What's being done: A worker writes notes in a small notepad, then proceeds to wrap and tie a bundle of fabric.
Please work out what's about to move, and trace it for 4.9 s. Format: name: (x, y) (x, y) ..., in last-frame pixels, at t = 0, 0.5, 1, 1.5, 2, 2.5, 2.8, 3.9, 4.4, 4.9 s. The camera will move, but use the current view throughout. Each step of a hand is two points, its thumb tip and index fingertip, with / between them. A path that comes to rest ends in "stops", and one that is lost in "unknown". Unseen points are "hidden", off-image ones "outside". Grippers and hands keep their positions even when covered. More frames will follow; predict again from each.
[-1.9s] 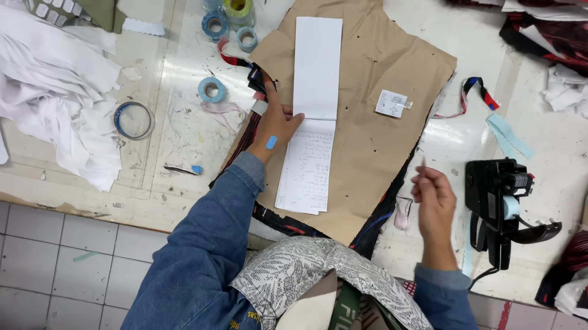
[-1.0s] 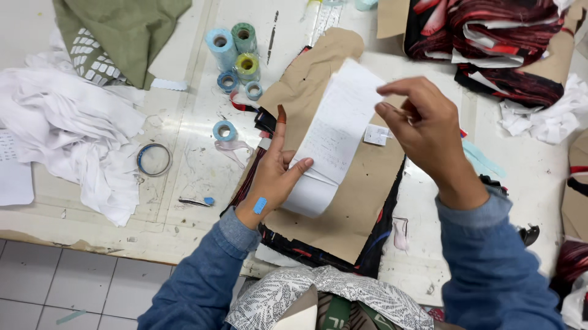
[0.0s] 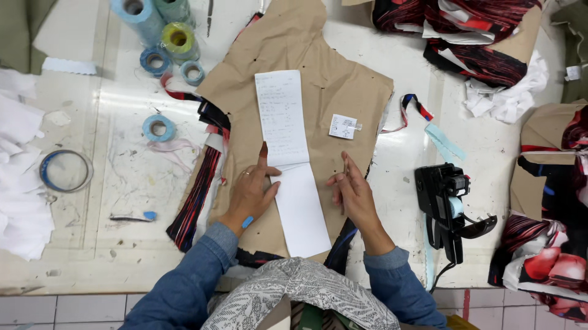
brown pen: (346, 168) (324, 190) (324, 186) (304, 188) (297, 187) stops
left hand: (281, 188)/(279, 169) (276, 174)/(272, 143) (274, 176)/(272, 140) (270, 174)/(268, 137) (269, 172)/(267, 138) (271, 170)/(267, 135) (271, 171)/(267, 133) (271, 171)/(263, 132) stops
right hand: (342, 179)/(344, 161) (304, 185)/(288, 184) (306, 183)/(300, 183) (285, 183)/(289, 183) (280, 179)/(283, 180) (280, 174)/(282, 179) stops

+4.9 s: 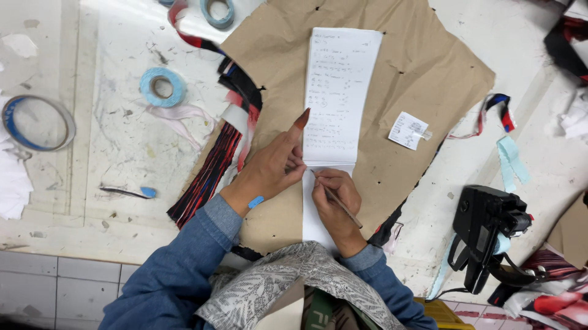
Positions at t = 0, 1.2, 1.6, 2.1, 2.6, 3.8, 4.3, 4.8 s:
brown pen: (338, 201) (346, 202) (344, 200) (352, 199) (346, 200) (347, 201) stops
left hand: (303, 169)/(306, 118) (311, 172)/(308, 122) stops
right hand: (318, 181)/(321, 184) (325, 184)/(328, 188) (325, 180)/(326, 186) (331, 180)/(333, 185) (327, 182)/(330, 186) (328, 182)/(331, 186) stops

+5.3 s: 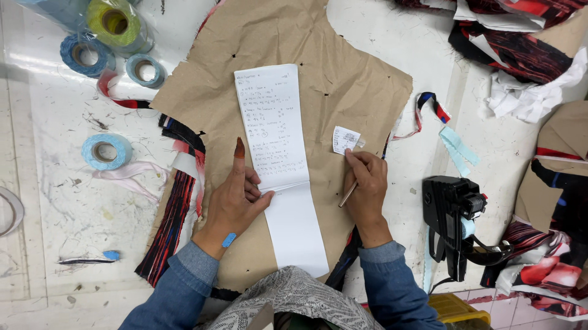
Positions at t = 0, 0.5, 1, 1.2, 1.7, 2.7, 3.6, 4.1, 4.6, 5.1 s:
brown pen: (349, 192) (349, 233) (311, 222) (310, 222) (310, 222) (313, 221) (318, 220) (316, 220) (317, 219) (298, 227)
left hand: (269, 197)/(241, 152) (270, 198)/(250, 155) (268, 199)/(247, 152) (269, 199)/(249, 152) (267, 201)/(243, 151) (269, 200)/(244, 151) (258, 202)/(247, 149) stops
right hand: (357, 168)/(348, 158) (324, 207)/(311, 213) (289, 205)/(295, 210) (288, 205)/(294, 210) (289, 205)/(295, 210) (292, 204)/(296, 210) (296, 204)/(301, 210) (295, 202)/(301, 208) (297, 202)/(299, 208) (271, 216)/(276, 220)

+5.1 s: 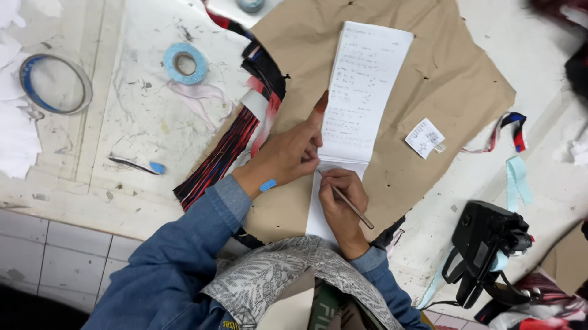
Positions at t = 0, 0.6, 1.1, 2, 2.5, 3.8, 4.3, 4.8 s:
left hand: (320, 164)/(330, 116) (315, 163)/(325, 104) (323, 163)/(330, 106) (316, 164)/(323, 108) (317, 166)/(326, 106) stops

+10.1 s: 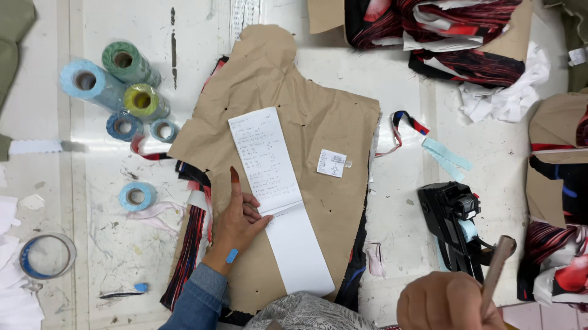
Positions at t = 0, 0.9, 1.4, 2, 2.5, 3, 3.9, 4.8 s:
white notepad: (280, 205) (301, 125) stops
brown pen: (494, 275) (544, 98) hidden hidden hidden outside outside hidden
tied red-black fabric bundle with brown paper cover: (459, 18) (459, 18) outside outside outside (427, 59) (438, 53) (438, 53)
left hand: (271, 221)/(232, 175) (288, 193)/(240, 162) (408, 7)/outside outside (447, 63)/(482, 20) (412, 182)/(436, 145) outside outside
right hand: (489, 322)/outside (516, 122)/(519, 110) outside/(494, 7) (480, 29)/(483, 25) (495, 68)/(496, 53) outside outside outside

